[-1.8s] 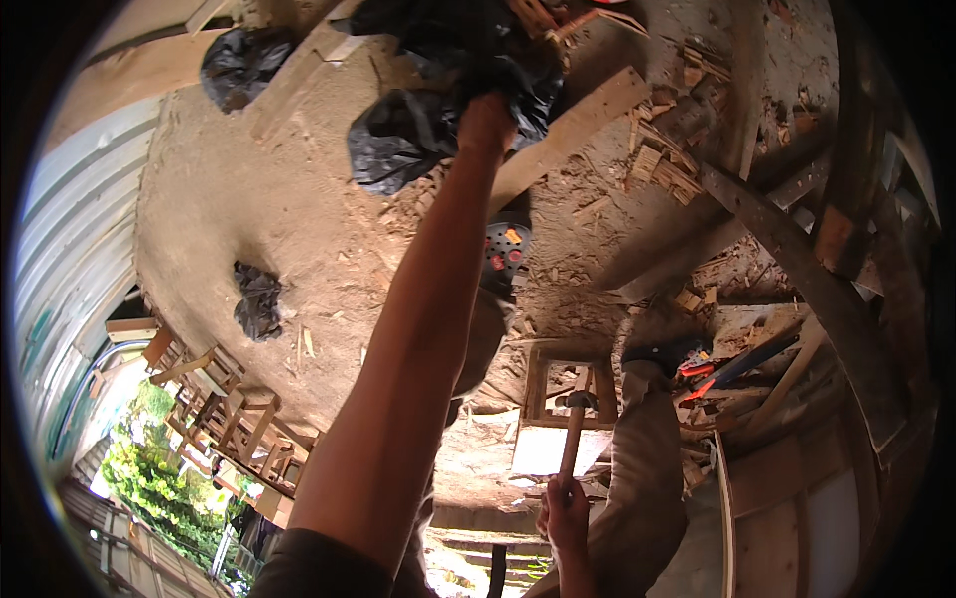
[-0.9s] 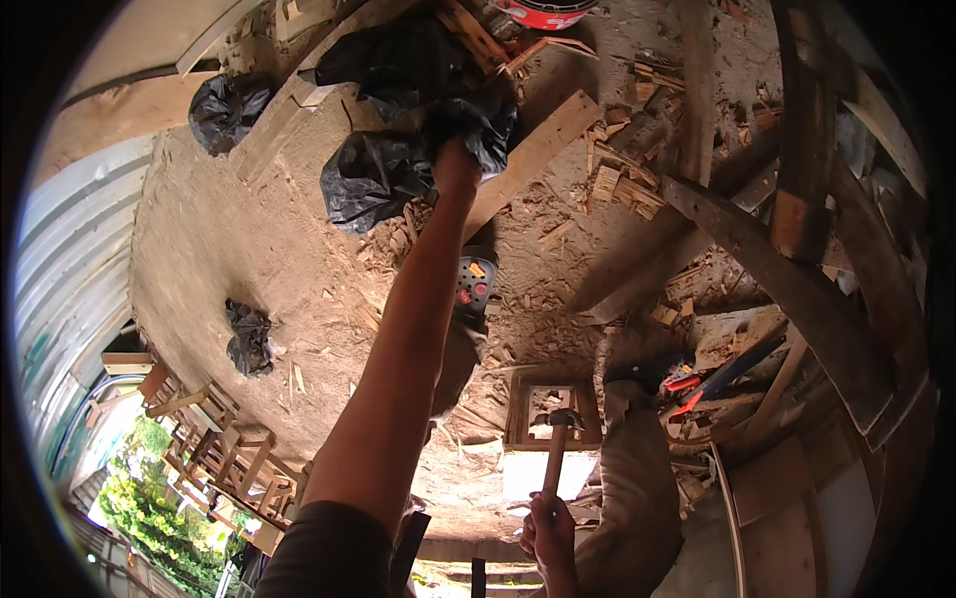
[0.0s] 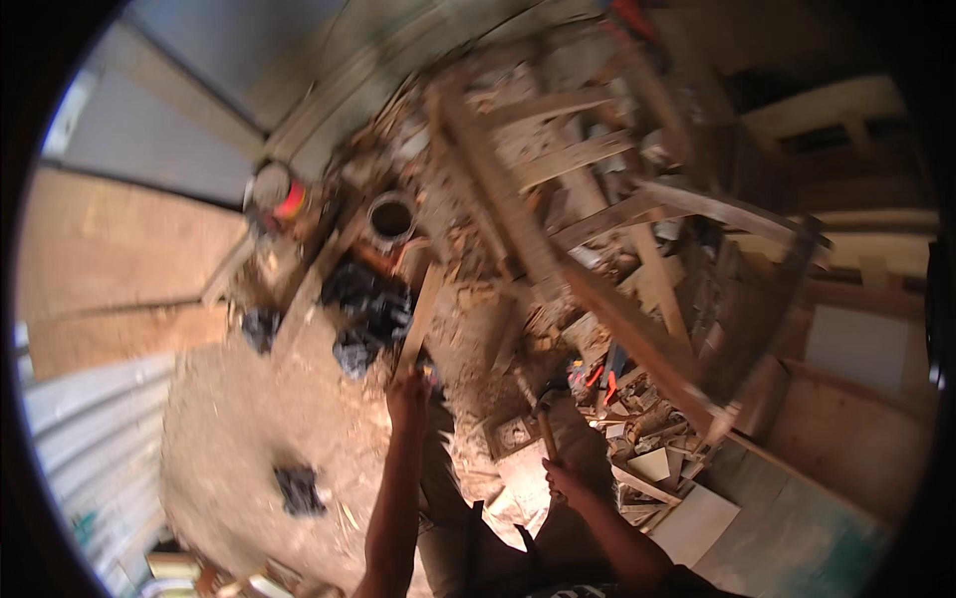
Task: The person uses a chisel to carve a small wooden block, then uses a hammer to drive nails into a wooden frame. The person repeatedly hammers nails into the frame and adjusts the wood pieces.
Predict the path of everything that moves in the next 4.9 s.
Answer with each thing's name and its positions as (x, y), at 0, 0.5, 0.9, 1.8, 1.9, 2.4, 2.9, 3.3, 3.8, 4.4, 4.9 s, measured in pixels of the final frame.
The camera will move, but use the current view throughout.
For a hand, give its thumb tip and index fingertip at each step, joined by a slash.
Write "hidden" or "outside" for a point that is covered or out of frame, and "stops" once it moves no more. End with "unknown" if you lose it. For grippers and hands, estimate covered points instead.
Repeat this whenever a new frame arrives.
claw hammer with wooden handle: (542, 423) (751, 348) (820, 244) (812, 338) (807, 364) (808, 330) (795, 287) (809, 310) (802, 323) (790, 321) (809, 333)
dark wooden chair frame: (605, 232) (605, 232) (605, 232) (536, 226) (528, 231) (550, 230) (508, 221) (519, 235) (513, 237) stops
left hand: (407, 367)/(416, 374) (485, 384)/(480, 370) (532, 378)/(527, 358) (421, 402)/(411, 381) (393, 418)/(383, 396) (730, 332)/(719, 311) (729, 319)/(720, 296) (746, 341)/(737, 315) (743, 339)/(735, 316) (772, 318)/(758, 312) (778, 332)/(771, 328)
right hand: (544, 460)/(548, 469) (741, 352)/(726, 358) (818, 240)/(804, 238) (808, 330)/(781, 324) (806, 357)/(779, 344) (790, 332)/(778, 329) (770, 310)/(767, 313) (783, 329)/(779, 333) (784, 331)/(772, 331) (766, 326)/(759, 328) (791, 339)/(781, 343)

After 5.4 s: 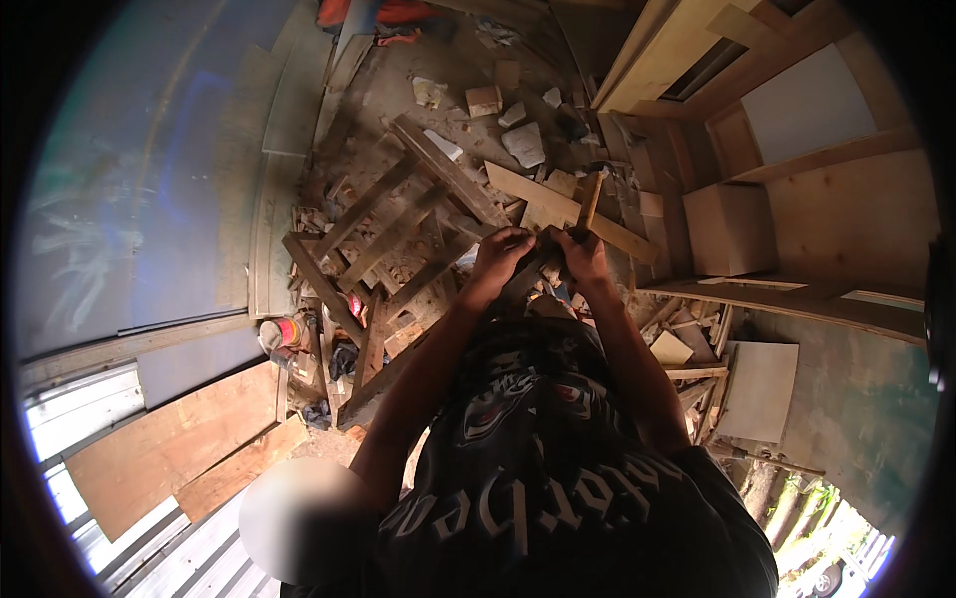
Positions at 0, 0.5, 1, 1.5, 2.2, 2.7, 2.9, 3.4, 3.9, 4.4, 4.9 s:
claw hammer with wooden handle: (590, 203) (591, 209) (592, 204) (618, 169) (551, 222) (543, 210) (543, 187) (580, 207) (545, 195) (543, 208) (540, 204)
left hand: (531, 239)/(532, 236) (532, 239)/(531, 236) (531, 238)/(530, 237) (539, 240)/(536, 241) (544, 240)/(542, 240) (547, 241)/(542, 240) (549, 243)/(541, 242) (561, 265)/(538, 249) (563, 270)/(527, 258) stops
right hand: (556, 233)/(558, 239) (559, 232)/(563, 233) (561, 232)/(568, 230) (605, 201)/(608, 214) (575, 239)/(603, 246) (575, 238)/(603, 243) (571, 215)/(595, 222) (599, 236)/(621, 247) (577, 223)/(604, 234) (568, 218)/(593, 225) (571, 216)/(597, 222)

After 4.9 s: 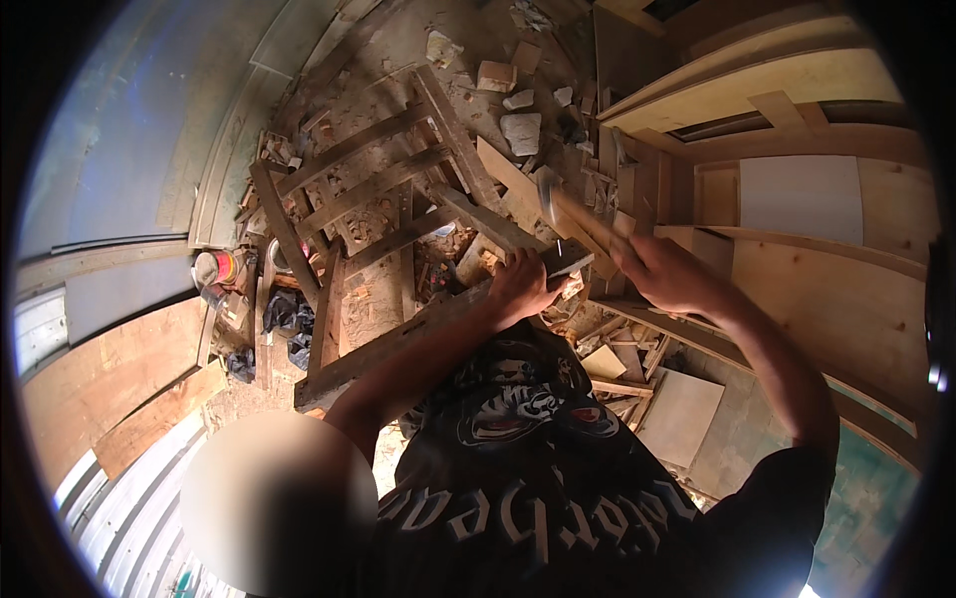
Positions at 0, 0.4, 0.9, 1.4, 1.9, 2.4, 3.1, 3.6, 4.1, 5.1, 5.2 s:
claw hammer with wooden handle: (589, 224) (598, 236) (595, 158) (603, 240) (608, 171) (605, 220) (596, 228) (592, 249) (601, 216) (657, 140) (673, 150)
left hand: (567, 281)/(529, 260) (567, 281)/(530, 257) (570, 284)/(532, 259) (571, 283)/(532, 258) (575, 284)/(533, 257) (570, 299)/(528, 257) stops
right hand: (619, 249)/(636, 260) (618, 260)/(636, 269) (614, 224)/(631, 237) (628, 253)/(645, 270) (638, 236)/(644, 249) (625, 264)/(630, 277) (623, 270)/(630, 291) (621, 278)/(630, 294) (637, 256)/(647, 275) (654, 249)/(655, 272) (647, 256)/(651, 276)

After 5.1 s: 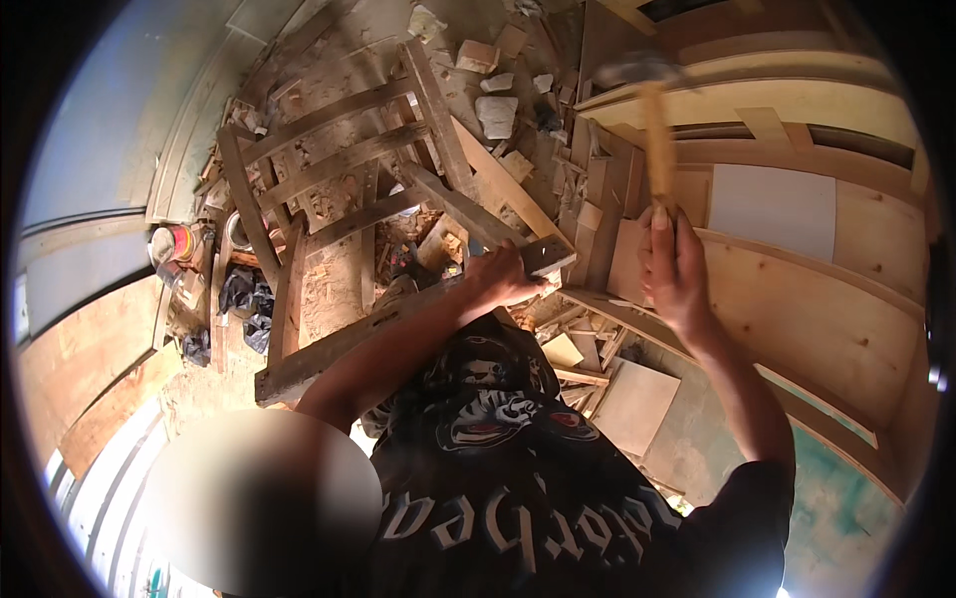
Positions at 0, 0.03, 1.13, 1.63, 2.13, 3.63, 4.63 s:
claw hammer with wooden handle: (657, 142) (672, 154) (582, 250) (578, 278) (597, 266) (720, 150) (740, 177)
dark wooden chair frame: (361, 212) (362, 213) (360, 206) (358, 207) (357, 198) (361, 189) (385, 204)
left hand: (549, 289)/(503, 251) (549, 289)/(504, 252) (524, 296)/(489, 262) (523, 299)/(492, 265) (524, 298)/(491, 256) (525, 304)/(487, 260) (505, 308)/(467, 256)
right hand: (641, 249)/(638, 271) (633, 256)/(634, 275) (610, 281)/(617, 314) (606, 278)/(619, 302) (625, 275)/(635, 305) (673, 243)/(657, 281) (753, 234)/(711, 272)

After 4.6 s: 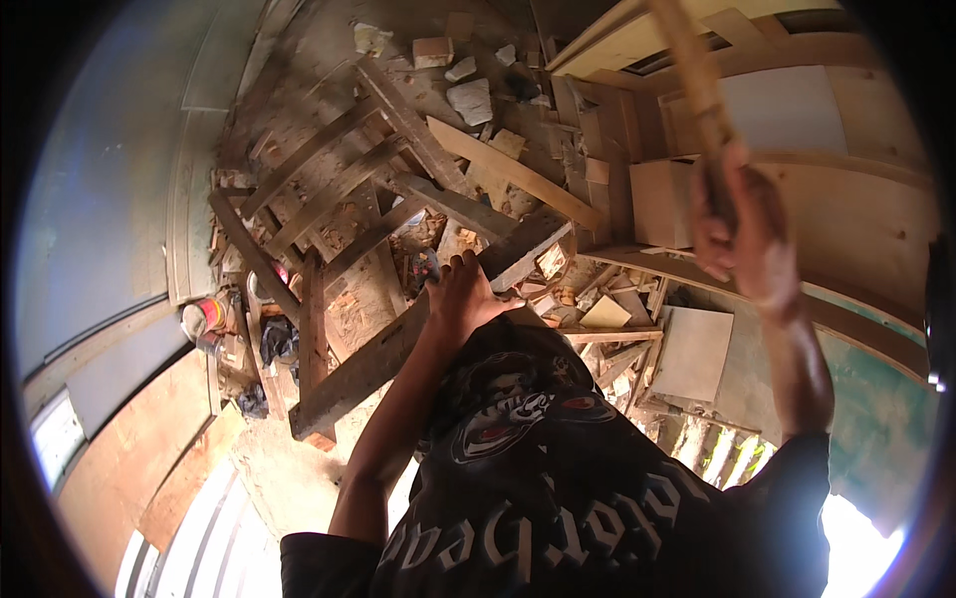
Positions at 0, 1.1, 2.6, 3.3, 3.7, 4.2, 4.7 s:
claw hammer with wooden handle: (699, 82) (582, 74) (605, 138) (676, 165) (618, 262) (607, 306) (556, 312)
dark wooden chair frame: (370, 232) (360, 223) (359, 215) (351, 209) (354, 208) (354, 215) (362, 209)
left hand: (518, 298)/(467, 256) (518, 283)/(478, 257) (520, 281)/(469, 257) (513, 287)/(460, 251) (431, 281)/(404, 279) (424, 299)/(403, 298) (403, 426)/(399, 422)
right hand: (738, 146)/(706, 206) (656, 109)/(656, 150) (663, 172)/(663, 203) (672, 234)/(668, 257) (600, 301)/(598, 306) (588, 326)/(585, 334) (576, 328)/(583, 327)

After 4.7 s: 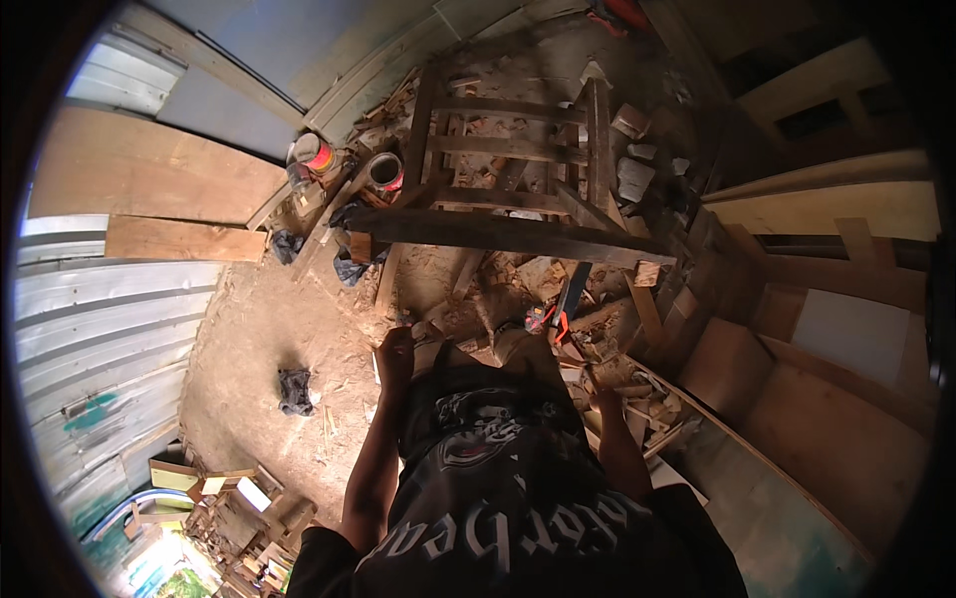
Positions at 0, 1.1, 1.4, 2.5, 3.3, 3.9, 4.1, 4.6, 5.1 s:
claw hammer with wooden handle: (587, 369) (456, 334) (461, 336) (430, 326) (572, 359) (629, 383) (640, 379) (684, 327) (687, 245)
small metal nail: hidden hidden hidden hidden (544, 247) (615, 212) (624, 219) (629, 231) (636, 241)
left hand: (412, 332)/(411, 328) (387, 265)/(388, 261) (389, 248)/(390, 248) (298, 266)/(305, 261) (533, 249)/(544, 236) (622, 212)/(616, 211) (629, 220)/(622, 220) (635, 232)/(625, 232) (638, 244)/(630, 241)
right hand: (593, 394)/(599, 399) (452, 350)/(457, 358) (454, 355)/(457, 359) (431, 349)/(446, 352) (568, 387)/(578, 387) (617, 410)/(619, 413) (626, 407)/(627, 410) (669, 356)/(670, 360) (681, 285)/(691, 283)

